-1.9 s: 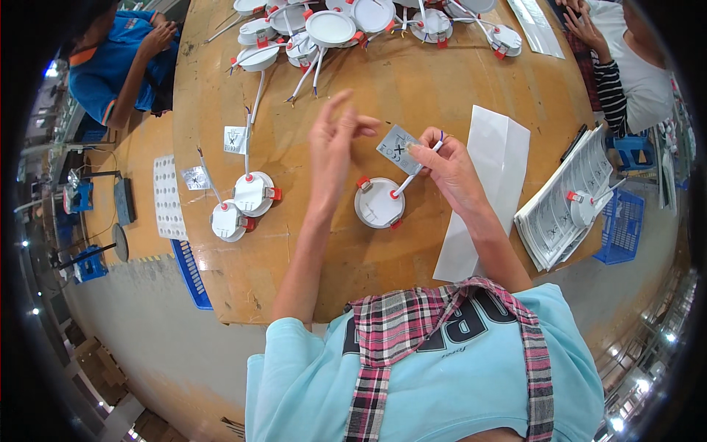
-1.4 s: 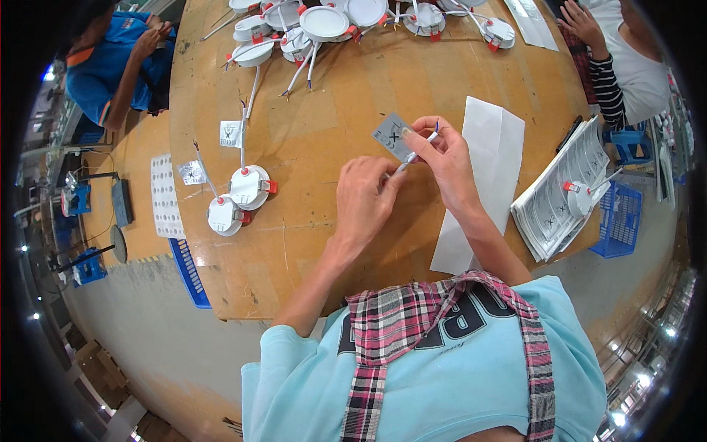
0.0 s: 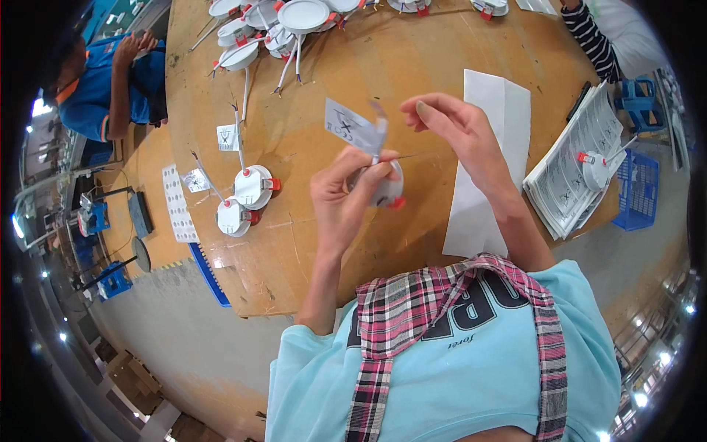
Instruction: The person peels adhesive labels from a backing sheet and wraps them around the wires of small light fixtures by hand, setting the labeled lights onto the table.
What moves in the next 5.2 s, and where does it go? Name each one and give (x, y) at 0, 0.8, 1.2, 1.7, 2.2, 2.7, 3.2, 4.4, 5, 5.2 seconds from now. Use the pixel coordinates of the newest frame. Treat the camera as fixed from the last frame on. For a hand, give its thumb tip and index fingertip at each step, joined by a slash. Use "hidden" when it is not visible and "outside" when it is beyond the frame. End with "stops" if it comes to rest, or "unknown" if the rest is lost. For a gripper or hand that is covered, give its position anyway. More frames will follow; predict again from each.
round white downlight with red clips and wire: (380, 183) (379, 200) (377, 201) (379, 203) (381, 204) (381, 203) (385, 204) (386, 203) (395, 213) (392, 212)
silver printed adhesive label: (352, 126) (414, 146) (409, 146) (414, 140) (415, 136) (416, 140) (418, 136) (419, 144) (429, 147) (434, 154)
left hand: (381, 167)/(383, 168) (384, 158)/(372, 153) (385, 165)/(372, 161) (399, 161)/(399, 143) (399, 158)/(406, 148) (400, 151)/(402, 145) (400, 157)/(404, 148) (403, 151)/(401, 146) (414, 155)/(410, 152) (416, 159)/(414, 152)
right hand: (422, 110)/(403, 110) (428, 177)/(420, 169) (426, 171)/(419, 166) (426, 161)/(411, 158) (425, 149)/(413, 157) (424, 151)/(413, 158) (423, 151)/(416, 158) (424, 163)/(420, 163) (425, 166)/(425, 166) (431, 166)/(426, 171)

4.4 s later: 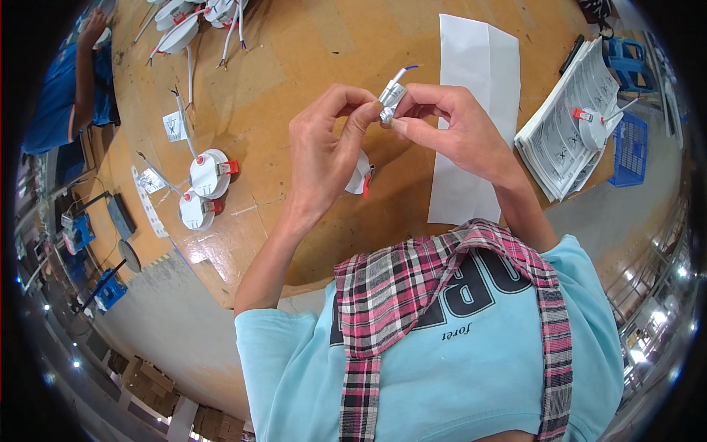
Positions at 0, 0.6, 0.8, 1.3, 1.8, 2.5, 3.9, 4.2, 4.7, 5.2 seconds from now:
round white downlight with red clips and wire: (357, 173) (369, 185) (366, 183) (377, 185) (374, 184) (387, 194) (351, 193) (335, 186) stops
silver printed adhesive label: (391, 101) (403, 103) (410, 111) (411, 112) (414, 121) (419, 121) (388, 130) (389, 151) (382, 139) (355, 103)
left hand: (373, 110)/(370, 105) (387, 115)/(380, 112) (389, 119)/(386, 111) (396, 123)/(393, 119) (397, 122)/(400, 106) (401, 136)/(402, 125) (333, 89)/(343, 92) (345, 90)/(353, 97) (348, 86)/(364, 90) (323, 88)/(333, 89)
right hand: (399, 123)/(394, 123) (400, 126)/(400, 126) (408, 126)/(403, 132) (410, 128)/(407, 136) (420, 139)/(414, 145) (418, 142)/(419, 138) (435, 170)/(436, 172) (416, 208)/(422, 198) (397, 124)/(374, 94) (377, 119)/(376, 98)

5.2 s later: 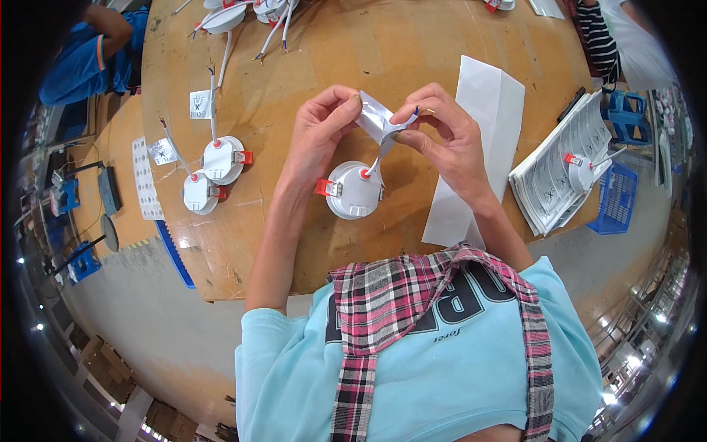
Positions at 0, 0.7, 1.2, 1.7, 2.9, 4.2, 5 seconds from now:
round white downlight with red clips and wire: (353, 190) (355, 176) (352, 184) (371, 179) (379, 176) stops
silver printed adhesive label: (379, 120) (374, 119) (373, 152) (401, 173) (423, 160) (388, 112) (384, 109)
left hand: (352, 101)/(360, 104) (349, 103)/(356, 106) (340, 117)/(358, 93) (385, 169)/(390, 143) (340, 136)/(356, 117) (365, 108)/(365, 108) (359, 101)/(364, 99)
right hand: (396, 138)/(399, 119) (396, 117)/(394, 111) (384, 154)/(386, 150) (411, 139)/(420, 134) (445, 164)/(442, 156) (411, 109)/(410, 101) (406, 104)/(404, 94)

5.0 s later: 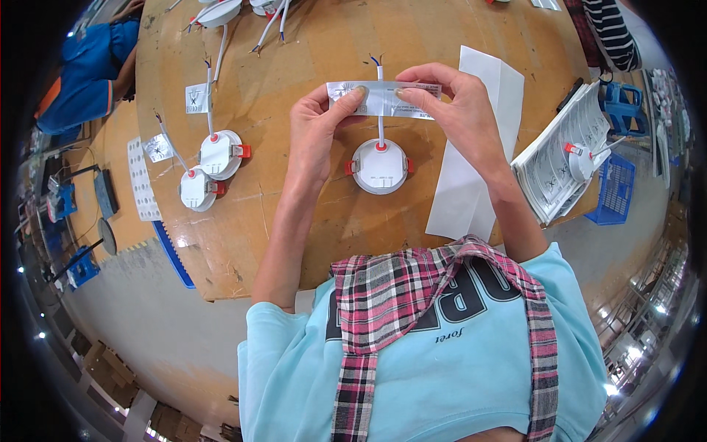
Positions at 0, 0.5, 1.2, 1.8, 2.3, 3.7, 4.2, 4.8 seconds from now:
silver printed adhesive label: (383, 98) (383, 99) (387, 100) (394, 106) (403, 98) (405, 103) (412, 100) (406, 94)
left hand: (358, 91)/(363, 90) (358, 93)/(364, 90) (365, 96)/(374, 90) (385, 98)/(388, 100) (351, 99)/(353, 83) (399, 77)/(408, 84) (396, 83)/(402, 89) (393, 82)/(399, 83)
right hand: (406, 93)/(404, 84) (405, 93)/(403, 83) (412, 95)/(411, 83) (398, 100)/(408, 97) (412, 99)/(422, 98) (424, 105)/(430, 97) (432, 99)/(435, 94) (425, 91)/(430, 89)

